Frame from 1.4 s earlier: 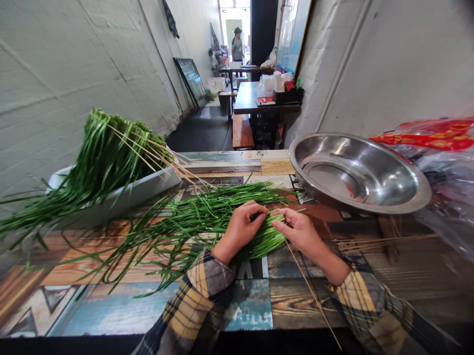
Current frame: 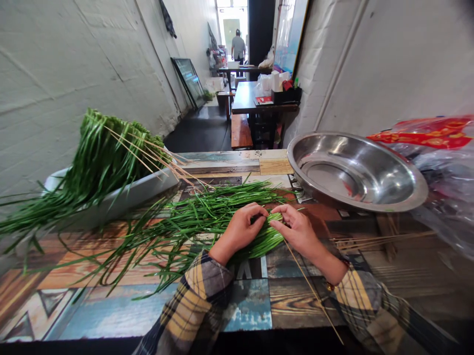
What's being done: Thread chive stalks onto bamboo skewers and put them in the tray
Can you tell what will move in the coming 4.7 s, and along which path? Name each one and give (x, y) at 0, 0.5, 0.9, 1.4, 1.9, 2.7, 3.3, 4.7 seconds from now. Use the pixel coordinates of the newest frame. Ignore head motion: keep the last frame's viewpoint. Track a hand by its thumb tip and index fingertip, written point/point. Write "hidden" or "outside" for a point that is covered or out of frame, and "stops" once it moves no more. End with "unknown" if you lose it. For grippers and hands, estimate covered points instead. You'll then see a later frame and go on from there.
bamboo skewer threaded with chives: (267, 237) (269, 227) (267, 223) (263, 219) (264, 218) (266, 236) (270, 227) (271, 242)
left hand: (265, 217)/(269, 221) (266, 214)/(267, 219) (265, 212)/(263, 218) (258, 204)/(255, 216) (262, 206)/(253, 220) (270, 219)/(274, 226) (240, 195)/(243, 190) (234, 207)/(239, 203)
right hand: (272, 221)/(272, 216) (290, 208)/(274, 199) (288, 207)/(276, 202) (273, 222)/(271, 237) (272, 222)/(269, 236) (271, 218)/(269, 217) (283, 207)/(282, 215) (284, 223)/(279, 226)

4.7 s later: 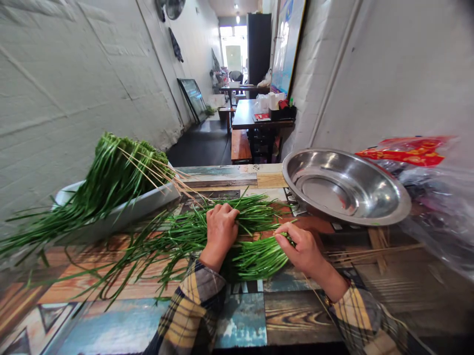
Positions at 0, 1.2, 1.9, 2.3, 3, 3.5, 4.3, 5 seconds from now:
left hand: (233, 221)/(238, 216) (246, 219)/(252, 215) (264, 229)/(268, 229) (267, 228)/(274, 229) (262, 226)/(265, 230) (264, 228)/(269, 228) (263, 228)/(268, 231) (265, 229)/(270, 233)
right hand: (279, 236)/(275, 240) (278, 228)/(277, 233) (277, 231)/(274, 232) (275, 232)/(271, 233) (275, 232)/(270, 234) (275, 231)/(268, 230) (274, 232)/(268, 232) (274, 233)/(271, 224)

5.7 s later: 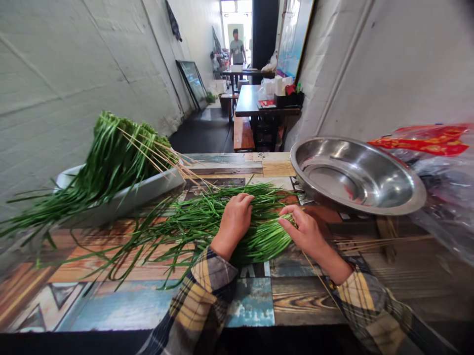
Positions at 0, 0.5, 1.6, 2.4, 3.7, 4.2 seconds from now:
left hand: (251, 206)/(257, 199) (257, 209)/(255, 206) (247, 207)/(249, 204) (263, 210)/(274, 205) (270, 216)/(276, 219) (271, 217)/(275, 219)

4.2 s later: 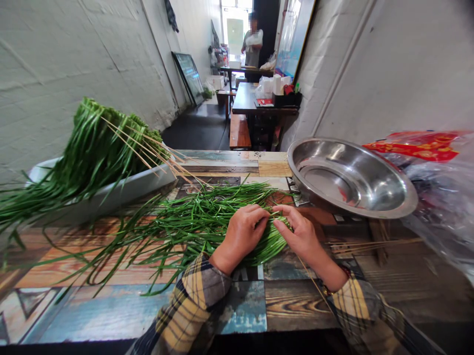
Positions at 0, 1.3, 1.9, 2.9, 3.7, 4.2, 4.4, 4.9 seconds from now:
left hand: (266, 218)/(270, 221) (255, 208)/(257, 212) (265, 214)/(268, 218) (264, 216)/(271, 217) (265, 217)/(271, 219) (268, 221)/(273, 223) (255, 207)/(263, 206) (258, 219)/(258, 218)
right hand: (276, 221)/(274, 210) (276, 222)/(273, 217) (277, 221)/(271, 218) (277, 221)/(271, 219) (277, 220)/(273, 213) (277, 220)/(276, 216) (276, 221)/(275, 217) (274, 223)/(273, 219)

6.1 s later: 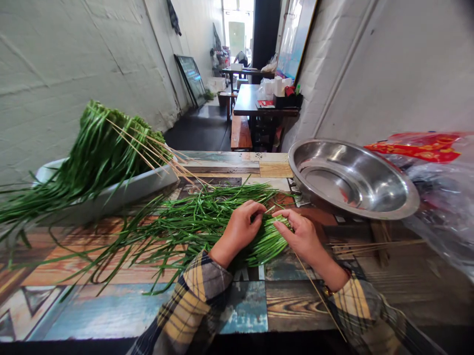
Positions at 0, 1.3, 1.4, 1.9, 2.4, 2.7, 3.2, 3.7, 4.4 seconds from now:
left hand: (259, 216)/(266, 216) (266, 218)/(268, 222) (265, 218)/(268, 223) (267, 219)/(270, 225) (268, 218)/(273, 222) (250, 205)/(255, 205) (248, 211)/(252, 212) (261, 215)/(266, 217) (265, 216)/(267, 220)

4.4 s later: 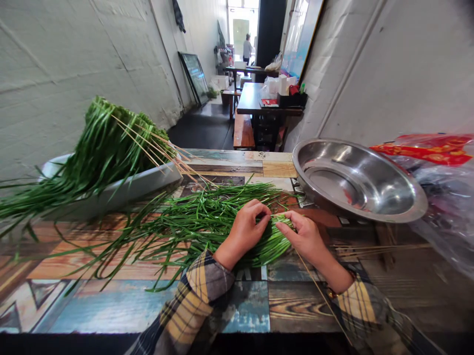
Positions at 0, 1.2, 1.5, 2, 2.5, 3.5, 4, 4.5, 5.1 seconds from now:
left hand: (268, 216)/(271, 220) (269, 218)/(273, 223) (270, 218)/(273, 223) (269, 217)/(276, 220) (251, 208)/(253, 210) (262, 210)/(264, 212) (267, 216)/(271, 220) stops

